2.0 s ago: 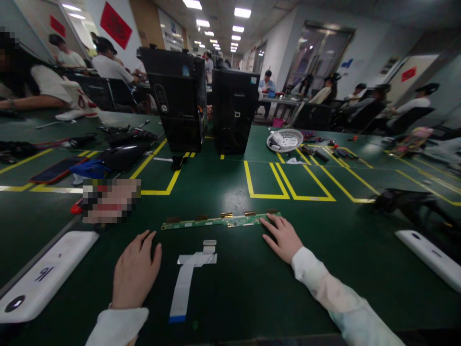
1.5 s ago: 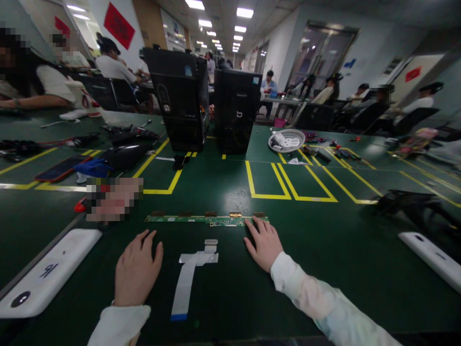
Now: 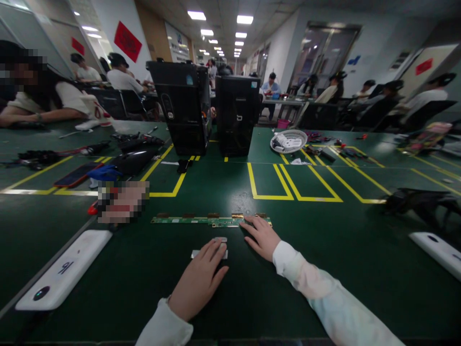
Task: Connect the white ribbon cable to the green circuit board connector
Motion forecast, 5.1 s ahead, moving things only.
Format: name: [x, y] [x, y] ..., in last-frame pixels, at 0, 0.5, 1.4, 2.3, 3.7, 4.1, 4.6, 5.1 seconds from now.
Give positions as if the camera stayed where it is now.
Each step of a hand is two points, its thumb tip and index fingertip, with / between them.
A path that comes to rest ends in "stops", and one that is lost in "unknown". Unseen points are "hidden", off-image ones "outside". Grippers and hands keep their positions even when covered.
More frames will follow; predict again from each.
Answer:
long green circuit board: [212, 221] [212, 221] [212, 220] [212, 221] [212, 223] [261, 229] [336, 234] [359, 227]
white ribbon cable with blue tip: [202, 265] [215, 254] [216, 251] [215, 249] [223, 256] [274, 268] [341, 263] [347, 234]
left hand: [225, 267]/[228, 245] [243, 257]/[240, 238] [243, 255]/[240, 236] [242, 251]/[240, 234] [182, 252]/[184, 235] stops
right hand: [246, 237]/[240, 224] [246, 237]/[240, 224] [247, 238]/[239, 225] [246, 237]/[240, 225] [243, 249]/[234, 235] [296, 265]/[284, 249] [368, 274]/[357, 259] [362, 253]/[364, 244]

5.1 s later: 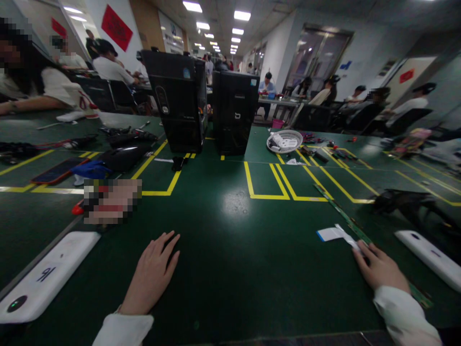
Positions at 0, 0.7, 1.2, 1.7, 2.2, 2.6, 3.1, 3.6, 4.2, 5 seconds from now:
long green circuit board: [353, 226] [350, 204] [352, 207] [352, 207] [352, 207] [352, 207] [348, 205] [347, 209] [314, 203] [260, 201]
white ribbon cable with blue tip: [339, 233] [331, 207] [325, 210] [257, 210] [207, 244] [203, 254] stops
right hand: [353, 250]/[354, 242] [340, 217]/[347, 218] [334, 219]/[339, 216] [270, 213]/[267, 204] [227, 244]/[220, 227] [225, 256]/[217, 232] [331, 212]/[348, 210] [338, 218]/[346, 217] [320, 222]/[322, 214] [281, 220]/[276, 209]

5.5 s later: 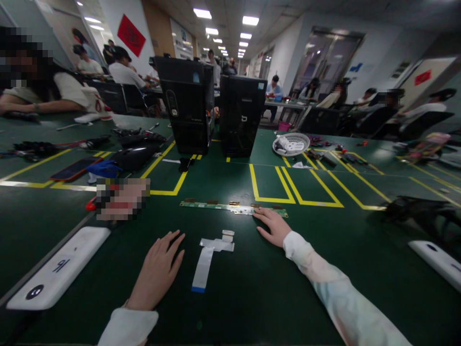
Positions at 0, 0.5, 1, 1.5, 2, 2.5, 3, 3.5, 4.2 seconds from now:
long green circuit board: [233, 209] [215, 216] [214, 215] [215, 216] [215, 222] stops
white ribbon cable with blue tip: [206, 255] [206, 255] [206, 255] [209, 254] [212, 256] [217, 255] stops
left hand: [183, 253]/[184, 235] [183, 252]/[184, 235] [183, 253]/[184, 235] [208, 255]/[215, 238] [237, 264]/[239, 244] [247, 265]/[243, 240] [246, 262]/[242, 238] [245, 258]/[241, 239] [245, 254]/[242, 238]
right hand: [258, 228]/[252, 215] [240, 235]/[234, 223] [253, 234]/[246, 220] [248, 237]/[242, 221] [248, 241]/[242, 227] stops

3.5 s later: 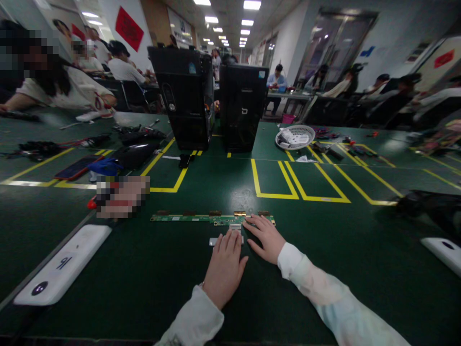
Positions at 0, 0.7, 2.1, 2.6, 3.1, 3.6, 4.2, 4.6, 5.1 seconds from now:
long green circuit board: [213, 219] [214, 219] [211, 218] [219, 224] [315, 253] [380, 252] [369, 213] stops
white ribbon cable with blue tip: [218, 251] [217, 250] [219, 250] [227, 257] [312, 283] [350, 249] [347, 212] [347, 213] [338, 213]
left hand: [245, 255]/[242, 235] [245, 251]/[243, 235] [170, 249]/[168, 232] stops
right hand: [249, 240]/[242, 225] [249, 240]/[242, 224] [241, 243]/[232, 230] [249, 257]/[240, 236] [342, 300]/[329, 274] [368, 273]/[374, 261] [363, 225]/[369, 224] [364, 223]/[369, 224] [348, 223]/[353, 219]

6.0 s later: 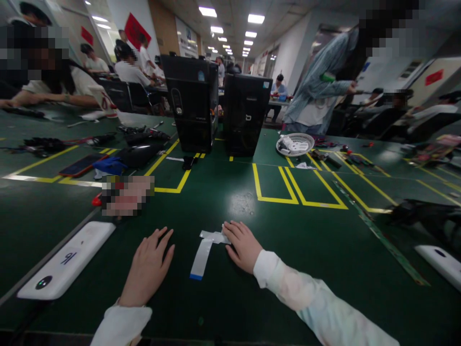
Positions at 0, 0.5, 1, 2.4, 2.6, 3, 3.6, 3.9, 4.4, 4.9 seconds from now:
long green circuit board: [369, 223] [369, 223] [369, 223] [338, 234] [329, 230] [283, 216] [226, 220] [218, 218] stops
white ribbon cable with blue tip: [205, 246] [194, 267] [194, 265] stops
left hand: [173, 248]/[171, 231] [172, 248]/[171, 231] [173, 248]/[171, 231] [172, 248]/[170, 231] [172, 248]/[171, 231] [172, 248]/[170, 231] [173, 248]/[171, 231] [173, 247]/[171, 231] [173, 247]/[171, 231] [211, 267]/[220, 250]
right hand: [227, 248]/[221, 229] [218, 264]/[209, 242] [283, 217]/[284, 206] [353, 252]/[354, 245] [343, 247]/[343, 237] [296, 239]/[293, 224] [240, 243]/[237, 226] [232, 243]/[229, 226] [254, 236]/[247, 223] [251, 241]/[244, 227]

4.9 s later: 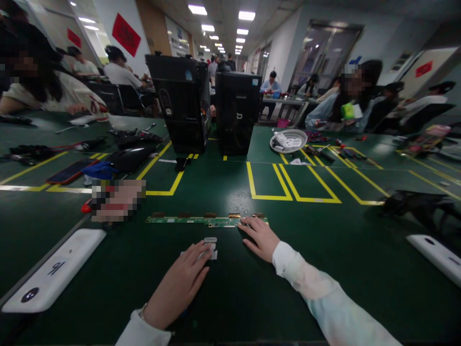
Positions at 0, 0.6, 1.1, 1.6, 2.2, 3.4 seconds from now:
white ribbon cable with blue tip: [191, 266] [203, 262] [213, 252] stops
left hand: [205, 269]/[214, 251] [219, 265]/[225, 246] [233, 260]/[236, 240] [234, 259]/[236, 239] [234, 257]/[236, 238] [182, 258]/[185, 239]

